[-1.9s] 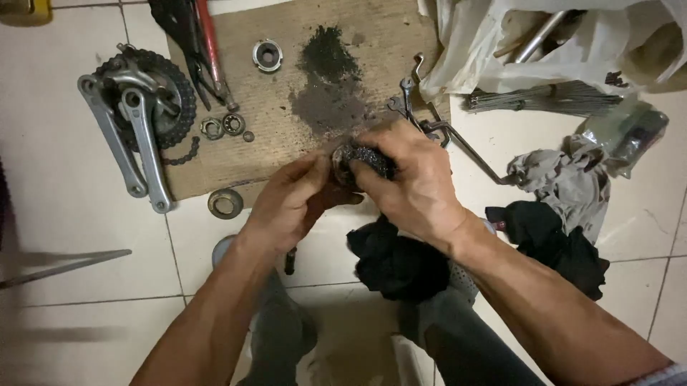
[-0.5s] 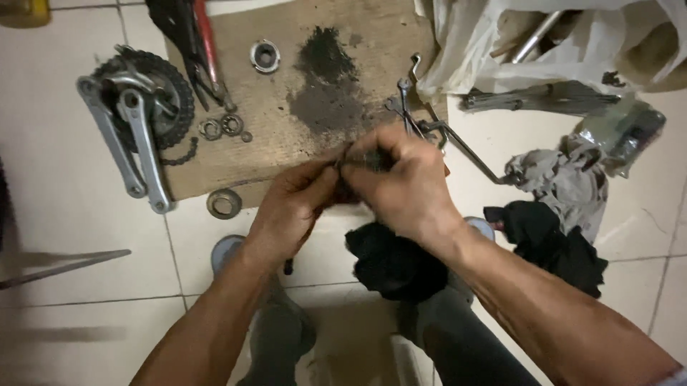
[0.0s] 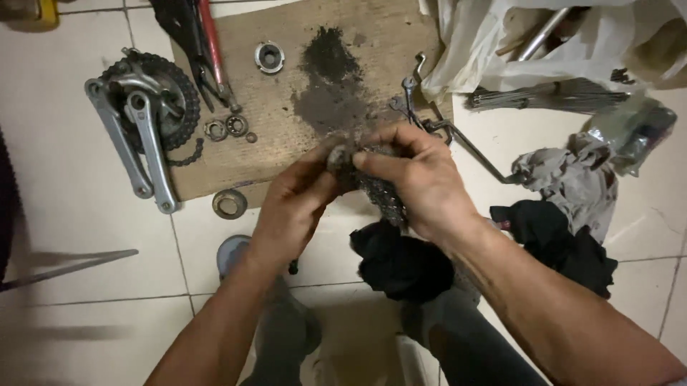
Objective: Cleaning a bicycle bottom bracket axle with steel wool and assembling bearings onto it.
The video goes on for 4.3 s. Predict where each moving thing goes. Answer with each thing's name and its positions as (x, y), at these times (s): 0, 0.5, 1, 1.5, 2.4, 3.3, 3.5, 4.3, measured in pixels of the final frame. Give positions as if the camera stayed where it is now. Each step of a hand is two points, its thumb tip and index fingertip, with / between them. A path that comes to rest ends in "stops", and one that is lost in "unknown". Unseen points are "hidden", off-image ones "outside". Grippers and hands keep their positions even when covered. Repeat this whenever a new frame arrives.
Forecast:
steel wool pad: (381, 191) (383, 172) (362, 162) (361, 168) (377, 156) (365, 155) (350, 178) (372, 193)
shiny silver bearing ring: (341, 160) (328, 155) (339, 159) (335, 163) (324, 152) (337, 159) (332, 180) (330, 153)
left hand: (334, 172)/(345, 139) (318, 170)/(325, 128) (337, 171)/(341, 143) (345, 176)/(351, 149) (310, 156)/(320, 120) (339, 168)/(343, 144) (331, 171)/(339, 165) (332, 174)/(323, 126)
right hand: (346, 156)/(354, 142) (363, 173)/(366, 137) (348, 167)/(346, 151) (343, 168)/(334, 163) (356, 162)/(349, 142) (346, 155)/(347, 144) (330, 170)/(325, 173) (348, 160)/(349, 146)

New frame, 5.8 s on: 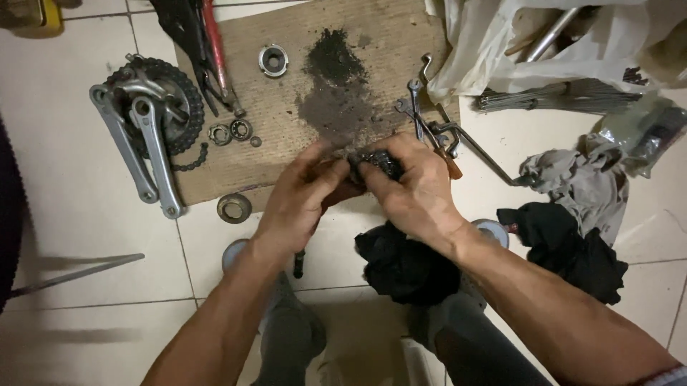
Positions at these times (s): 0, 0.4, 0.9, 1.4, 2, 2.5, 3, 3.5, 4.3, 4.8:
steel wool pad: (381, 163) (360, 181) (359, 183) (358, 185) (384, 177) (370, 175) (384, 168) (373, 166) (411, 168) (358, 150)
shiny silver bearing ring: (353, 166) (349, 183) (343, 193) (339, 180) (343, 157) (349, 163) (337, 157) (345, 164) (311, 133) (329, 147)
left hand: (357, 166)/(354, 138) (353, 174)/(366, 167) (344, 176)/(366, 185) (342, 163)/(355, 169) (342, 181)/(346, 137) (349, 168)/(357, 150) (334, 164)/(335, 138) (339, 178)/(343, 152) (293, 130)/(298, 116) (311, 138)/(327, 136)
right hand: (360, 167)/(363, 150) (354, 179)/(349, 173) (346, 182)/(336, 182) (341, 182)/(335, 178) (355, 177)/(358, 160) (363, 167)/(350, 164) (362, 182)/(356, 167) (357, 163)/(355, 155) (412, 131)/(413, 122) (355, 164)/(348, 137)

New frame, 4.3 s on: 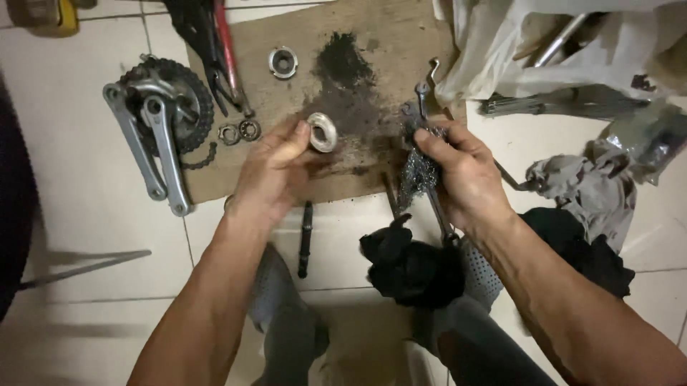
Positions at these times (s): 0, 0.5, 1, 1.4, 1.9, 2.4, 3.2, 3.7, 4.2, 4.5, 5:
steel wool pad: (420, 168) (369, 149) (381, 161) (367, 156) (409, 139) (445, 173) (457, 189) stops
shiny silver bearing ring: (321, 132) (340, 146) (349, 151) (350, 147) (348, 152) (331, 145) (318, 161) (330, 180) (342, 201) (350, 214) (256, 170)
black rag: (411, 267) (411, 267) (411, 267) (411, 267) (411, 267) (411, 267) (390, 265) (382, 238) (380, 262) (383, 259) (375, 264)
left hand: (304, 129)/(309, 115) (321, 137)/(337, 135) (333, 146)/(347, 135) (345, 149)/(354, 130) (328, 142)/(346, 137) (310, 145)/(323, 124) (305, 159)/(311, 145) (371, 201)/(372, 184) (391, 232)/(391, 211) (359, 226)/(353, 206) (267, 179)/(237, 149)
right hand: (421, 131)/(422, 123) (365, 163)/(359, 135) (360, 164)/(361, 149) (359, 155)/(354, 152) (393, 133)/(397, 115) (435, 179)/(445, 158) (407, 284)/(392, 261) (385, 223)/(391, 203) (403, 251)/(400, 229) (419, 242)/(424, 228) (384, 268)/(392, 234)

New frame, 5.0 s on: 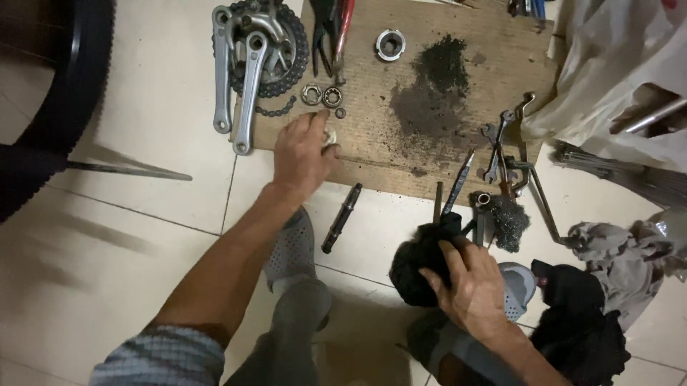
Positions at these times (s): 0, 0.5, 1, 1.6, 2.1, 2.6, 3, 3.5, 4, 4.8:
large dull metal ring: (296, 166) (296, 166) (296, 166) (292, 134) stops
dark bottom bracket axle: (341, 218) (341, 218) (341, 218) (341, 218) (341, 215) (345, 204) (347, 163) (387, 200) (396, 197) (413, 185)
dark round bearing cone: (333, 96) (333, 96) (333, 96) (333, 96) (333, 96) (333, 96) (333, 96) (333, 96) (333, 96) (346, 115)
left hand: (341, 149)/(326, 111) (317, 192)/(310, 176) (305, 187)/(285, 154) (311, 159)/(292, 134) (356, 215)/(328, 211) (350, 214)/(338, 210) (355, 170)/(340, 168) (401, 194)/(389, 195) (313, 141)/(307, 130) (351, 129)/(343, 107)
right hand: (425, 270)/(444, 241) (404, 256)/(412, 244) (426, 274)/(422, 271) (411, 276)/(415, 266) (407, 273)/(413, 264) (443, 288)/(437, 276) (426, 285)/(434, 272) (384, 219)/(393, 183) (394, 218)/(390, 190) (412, 201)/(410, 171)

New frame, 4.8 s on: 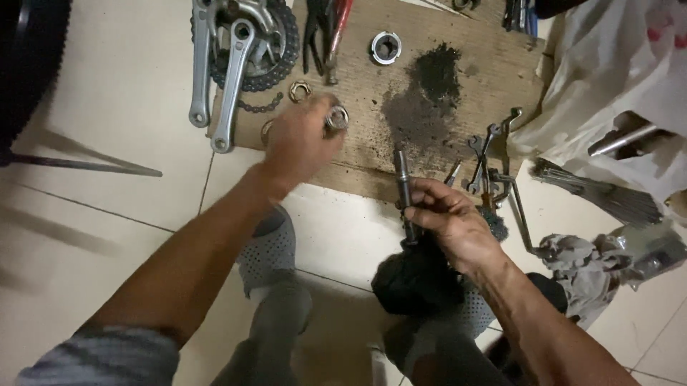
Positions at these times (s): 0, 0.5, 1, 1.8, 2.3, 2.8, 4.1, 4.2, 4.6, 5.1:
dark bottom bracket axle: (406, 197) (397, 211) (394, 193) (317, 183) (288, 173) (282, 166) (272, 164) (268, 165) stops
dark round bearing cone: (337, 118) (375, 172) (391, 173) (326, 166) (295, 169) (289, 162) (281, 147) (278, 148) stops
notched silver bearing cup: (385, 47) (385, 47) (385, 47) (385, 47) (385, 47) (380, 47) (337, 155) (332, 155) stops
left hand: (343, 134)/(336, 111) (366, 190)/(383, 162) (376, 179)/(360, 146) (324, 178)/(320, 155) (290, 173)/(303, 164) (289, 166)/(297, 167) (271, 140)/(283, 143) (265, 138)/(279, 144) stops
right hand: (405, 215)/(404, 184) (393, 221)/(388, 193) (399, 216)/(403, 168) (370, 166)/(376, 143) (389, 74)/(391, 29) (381, 66)/(387, 34) (340, 173)/(340, 143) (339, 174)/(339, 145) (318, 113)/(311, 86) (310, 119)/(315, 97)

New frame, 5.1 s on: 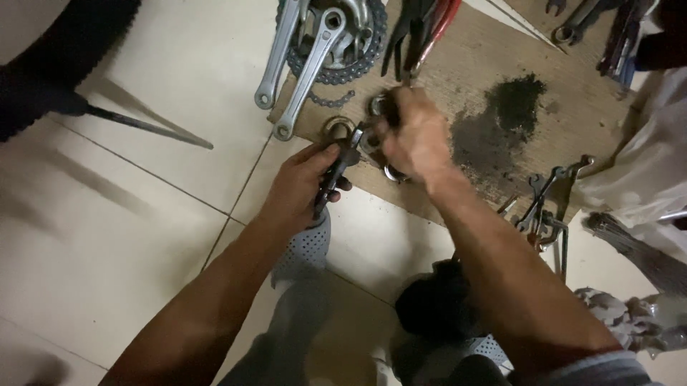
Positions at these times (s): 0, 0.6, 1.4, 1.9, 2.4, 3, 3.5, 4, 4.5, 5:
dark bottom bracket axle: (337, 172) (350, 180) (354, 181) (354, 181) (322, 178) (320, 179) (330, 184) (330, 185) (331, 186) (338, 186)
dark round bearing cone: (348, 155) (365, 165) (373, 169) (374, 164) (342, 162) (338, 165) (346, 174) (347, 176) (349, 175) (359, 171)
silver hexagonal locknut: (380, 105) (396, 138) (386, 155) (408, 158) hidden hidden hidden hidden hidden hidden
small dark nut: (398, 123) (398, 123) (398, 123) (398, 123) (398, 123) (398, 123) (397, 121) (391, 151) hidden hidden
left hand: (341, 142)/(345, 147) (364, 158)/(361, 153) (378, 152)/(376, 158) (376, 155)/(370, 159) (347, 152)/(338, 155) (338, 156)/(331, 156) (349, 165)/(340, 163) (350, 166)/(341, 165) (353, 164)/(344, 164) (360, 165)/(354, 166)
right hand: (379, 126)/(389, 105) (398, 154)/(397, 123) (380, 172)/(380, 144) (412, 159)/(408, 135) (406, 163)/(408, 150) (418, 143)/(421, 128) (395, 137)/(397, 122) (394, 158)/(390, 142) (403, 138)/(398, 123) (386, 143)/(381, 129)

